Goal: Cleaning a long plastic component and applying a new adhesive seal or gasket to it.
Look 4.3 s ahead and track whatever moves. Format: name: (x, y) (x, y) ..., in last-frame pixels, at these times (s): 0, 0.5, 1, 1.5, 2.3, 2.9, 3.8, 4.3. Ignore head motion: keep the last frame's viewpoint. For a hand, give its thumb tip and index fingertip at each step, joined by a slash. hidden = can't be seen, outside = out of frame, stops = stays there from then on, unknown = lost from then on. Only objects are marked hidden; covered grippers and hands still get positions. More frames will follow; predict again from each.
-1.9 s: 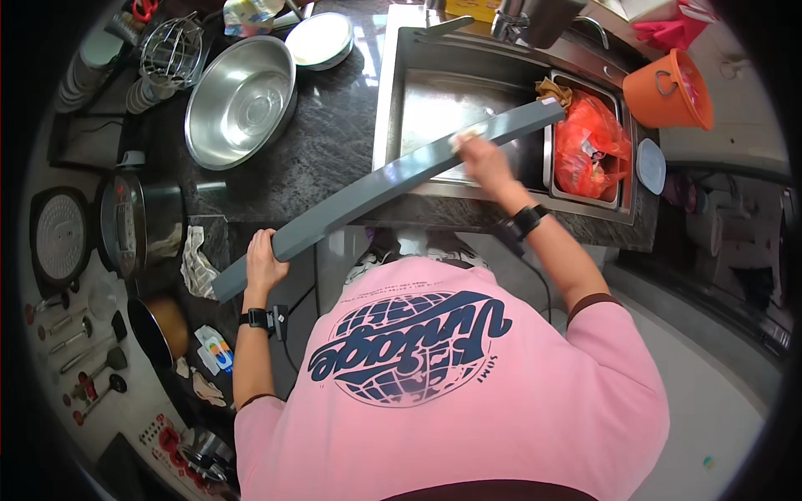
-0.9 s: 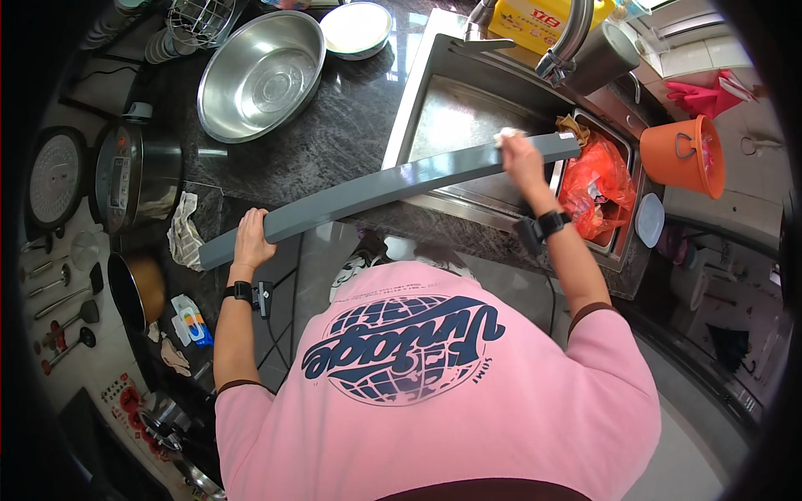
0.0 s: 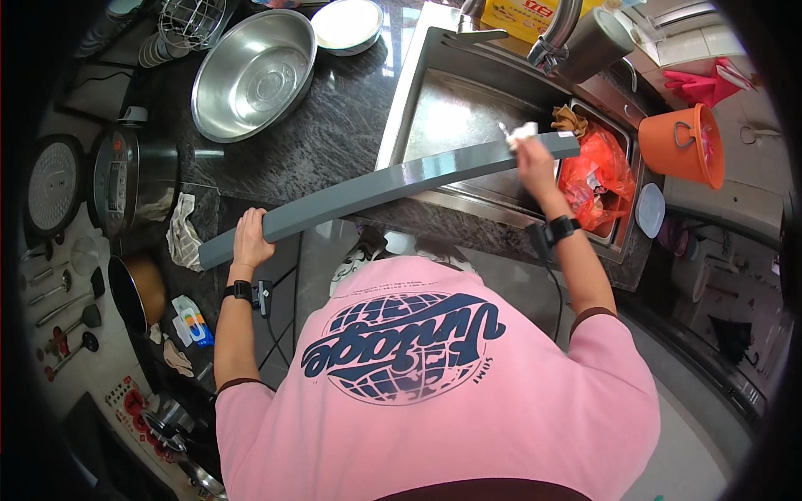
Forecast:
crumpled white wipe: (521, 133) (456, 161) (553, 145) (564, 137) (512, 152) (531, 152) (501, 147) (552, 135)
left hand: (269, 234)/(265, 216) (268, 234)/(265, 215) (269, 234)/(266, 214) (271, 236)/(268, 214) (271, 235)/(269, 213) (271, 235)/(269, 213) (283, 219)/(259, 203) (283, 213)/(260, 199)
right hand: (521, 148)/(518, 141) (461, 177)/(454, 167) (561, 144)/(556, 139) (571, 142)/(571, 137) (521, 159)/(520, 151) (539, 157)/(539, 153) (513, 141)/(511, 137) (557, 132)/(558, 130)

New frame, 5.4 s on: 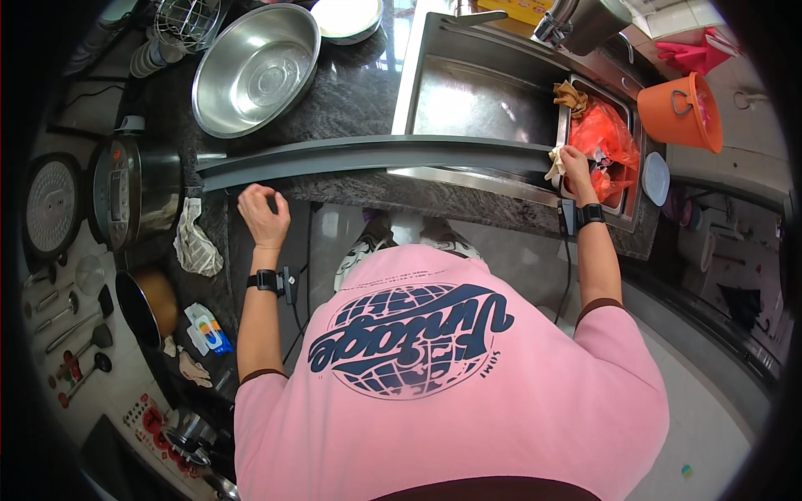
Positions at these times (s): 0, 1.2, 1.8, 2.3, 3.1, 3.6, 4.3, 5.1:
long gray plastic channel: (388, 152) (406, 145) (398, 149) (402, 152) (414, 153) (428, 157) (419, 163) (409, 161)
crumpled white wipe: (555, 163) (379, 147) (493, 161) (255, 176) (528, 155) (599, 169) (563, 160) (578, 149)
left hand: (275, 192)/(267, 192) (232, 160)/(225, 152) (241, 167)/(235, 158) (246, 172)/(241, 163) (242, 173)/(239, 165) (227, 173)/(219, 167) (203, 202)/(193, 196) (205, 206)/(196, 200)
right hand: (558, 148)/(552, 150) (386, 150)/(386, 144) (488, 157)/(490, 154) (281, 185)/(263, 174) (531, 164)/(528, 153) (593, 176)/(593, 171) (569, 162)/(566, 157) (586, 151)/(586, 145)

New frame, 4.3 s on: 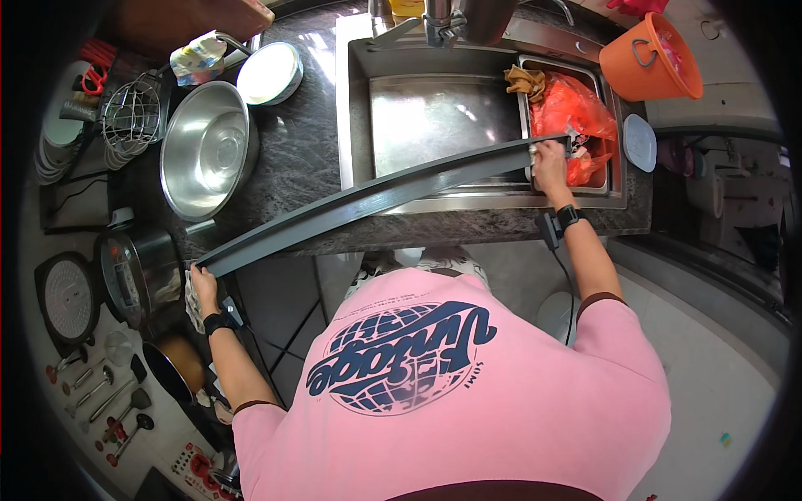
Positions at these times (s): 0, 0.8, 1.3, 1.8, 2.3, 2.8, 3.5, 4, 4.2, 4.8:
crumpled white wipe: (534, 150) (546, 136) (440, 167) (527, 140) (567, 138) (583, 143) (557, 136) (541, 142) (516, 147) (488, 154)
left hand: (202, 267)/(193, 264) (205, 272)/(196, 267) (204, 271)/(196, 270) (209, 274)/(200, 272) (211, 280)/(204, 278) stops
right hand: (540, 151)/(537, 146) (554, 135)/(553, 129) (447, 162)/(447, 160) (540, 136)/(530, 129) (570, 126)/(568, 126) (591, 136)/(590, 132) (560, 142)/(560, 134) (543, 140)/(542, 137) (525, 146)/(523, 144) (498, 157)/(493, 150)

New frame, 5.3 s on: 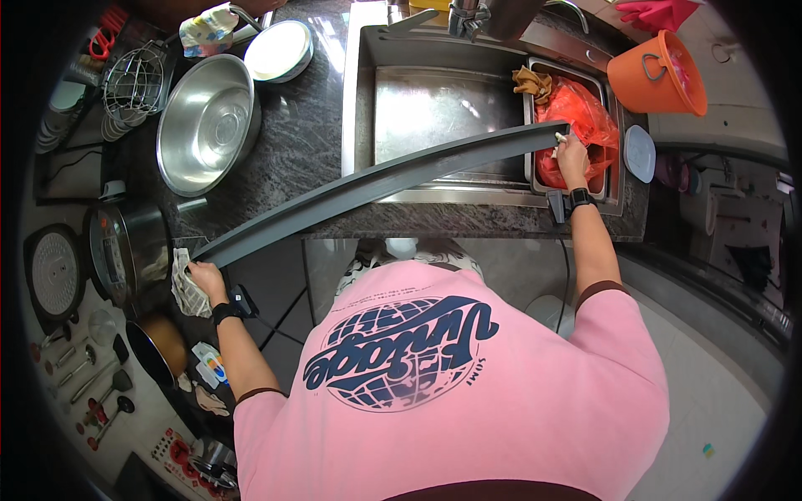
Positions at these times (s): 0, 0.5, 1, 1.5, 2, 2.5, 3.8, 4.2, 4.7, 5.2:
long gray plastic channel: (378, 182) (376, 179) (377, 177) (382, 183) (367, 187) (353, 192) (340, 192) (343, 193) (348, 189) (353, 188)
crumpled white wipe: (559, 142) (554, 130) (552, 133) (511, 146) (375, 188) (438, 174) (230, 241) (243, 224) (226, 212) (245, 207)
left hand: (199, 262)/(193, 261) (198, 262)/(190, 260) (199, 261)/(192, 258) (201, 260)/(193, 258) (203, 256)/(198, 254) (208, 249)/(204, 246) (222, 225)/(231, 217) (224, 219)/(232, 210) (240, 221)/(236, 210) (242, 216)/(237, 204)
right hand: (565, 139)/(566, 137) (555, 135)/(557, 126) (552, 136)/(552, 124) (514, 147)/(518, 147) (385, 193)/(383, 191) (443, 163)/(437, 167) (228, 240)/(225, 236) (247, 221)/(239, 218) (230, 212)/(229, 209) (249, 205)/(244, 202)

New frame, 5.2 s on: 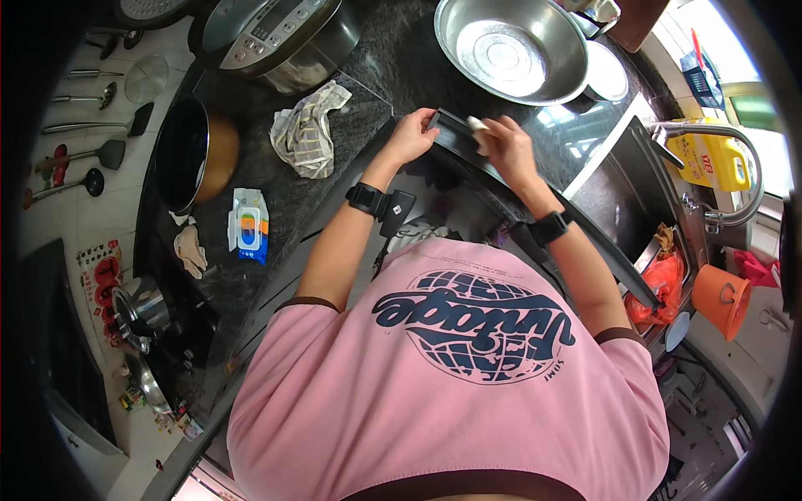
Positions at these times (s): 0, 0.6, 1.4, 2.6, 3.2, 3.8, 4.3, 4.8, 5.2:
long gray plastic channel: (574, 215) (571, 212) (571, 215) (586, 226) (568, 225) (544, 210) (543, 209) (508, 200) (549, 214)
crumpled white wipe: (479, 133) (436, 117) (440, 117) (551, 191) (607, 241) (650, 260) (649, 257) (647, 276) (651, 253)
left hand: (437, 128)/(439, 113) (434, 136)/(441, 120) (445, 139)/(452, 127) (446, 135)/(454, 115) (394, 134)/(399, 132) (284, 148)/(292, 140) (282, 146)/(289, 138) (294, 141)/(302, 132) (297, 144)/(304, 134)
right hand: (485, 136)/(483, 129) (444, 129)/(437, 124) (449, 134)/(443, 123) (552, 185)/(558, 181) (610, 240)/(613, 236) (655, 256)/(656, 254) (656, 254)/(654, 252) (653, 270)/(650, 269) (657, 249)/(657, 249)

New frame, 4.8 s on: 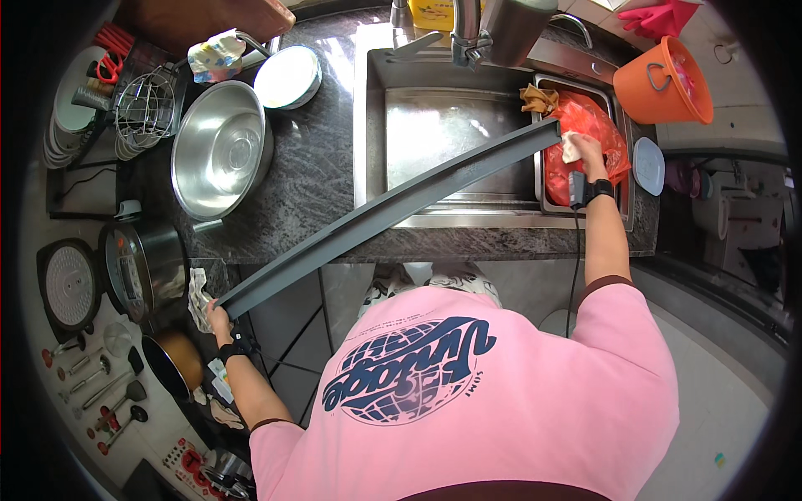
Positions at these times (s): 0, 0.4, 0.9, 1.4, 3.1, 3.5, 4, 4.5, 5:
long gray plastic channel: (397, 204) (397, 206) (403, 222) (398, 225) (391, 226) (395, 200) (384, 202) (386, 192) (379, 185)
crumpled white wipe: (570, 147) (548, 124) (437, 183) (564, 140) (572, 153) (526, 166) (502, 153) (534, 139) (529, 125)
left hand: (217, 308)/(217, 298) (221, 308)/(220, 298) (230, 307)/(230, 297) (229, 302)/(229, 297) (229, 304)/(228, 295) (228, 300)/(228, 290) (229, 295)/(228, 284) (235, 275)/(229, 258) (234, 252)/(240, 254)
right hand: (570, 135)/(568, 136) (549, 114)/(550, 114) (439, 175)/(439, 176) (564, 135)/(567, 136) (573, 146)/(571, 152) (532, 155)/(534, 163) (506, 142)/(509, 143) (541, 126)/(538, 133) (527, 116)/(547, 118)

